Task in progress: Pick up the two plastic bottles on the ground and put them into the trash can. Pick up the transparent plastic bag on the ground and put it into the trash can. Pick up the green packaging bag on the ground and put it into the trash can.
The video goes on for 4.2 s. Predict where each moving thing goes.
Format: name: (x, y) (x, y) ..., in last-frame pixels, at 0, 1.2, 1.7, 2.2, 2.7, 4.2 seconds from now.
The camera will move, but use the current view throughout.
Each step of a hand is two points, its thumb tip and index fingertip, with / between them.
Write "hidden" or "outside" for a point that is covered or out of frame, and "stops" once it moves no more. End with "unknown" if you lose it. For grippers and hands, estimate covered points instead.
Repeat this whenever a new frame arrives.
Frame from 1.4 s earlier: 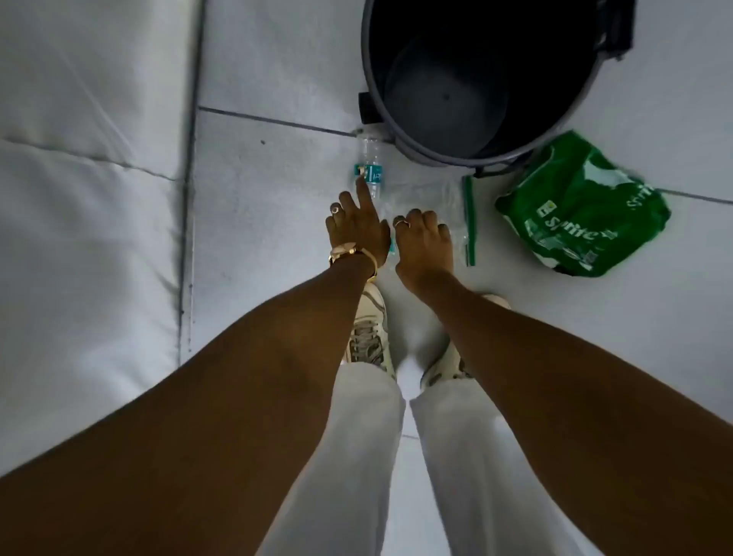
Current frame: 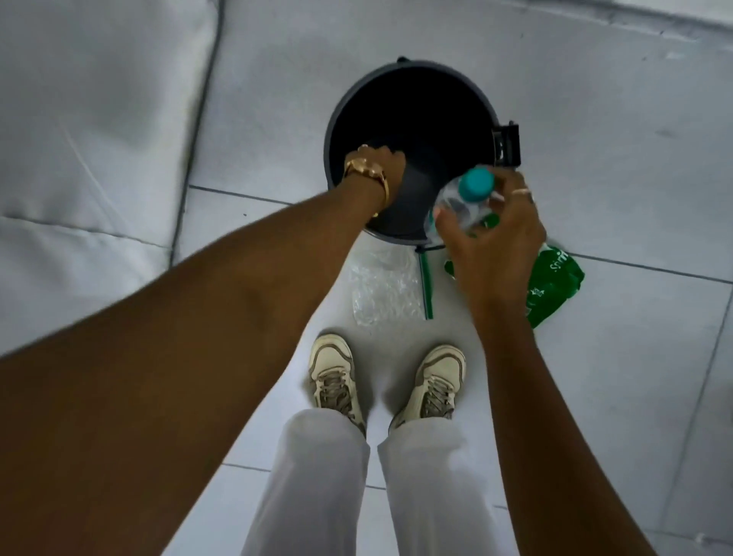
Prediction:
clear plastic bottle with teal cap: (459, 205) (426, 204) (426, 204) (426, 204) (426, 204) hidden
transparent plastic zip bag: (388, 284) (388, 284) (388, 284) (387, 294) (415, 122) hidden
green Sprite packaging bag: (547, 279) (547, 279) (547, 279) (547, 279) (547, 279) (410, 170)
left hand: (391, 181)/(387, 157) (358, 308)/(337, 296) (372, 299)/(340, 282) (392, 306)/(389, 303) (389, 131)/(403, 133) (383, 179)/(414, 154)
right hand: (442, 205)/(480, 177) (418, 266)/(423, 256) (411, 289)/(413, 284) (441, 279)/(438, 280) (465, 298)/(471, 292) (635, 160)/(631, 69)

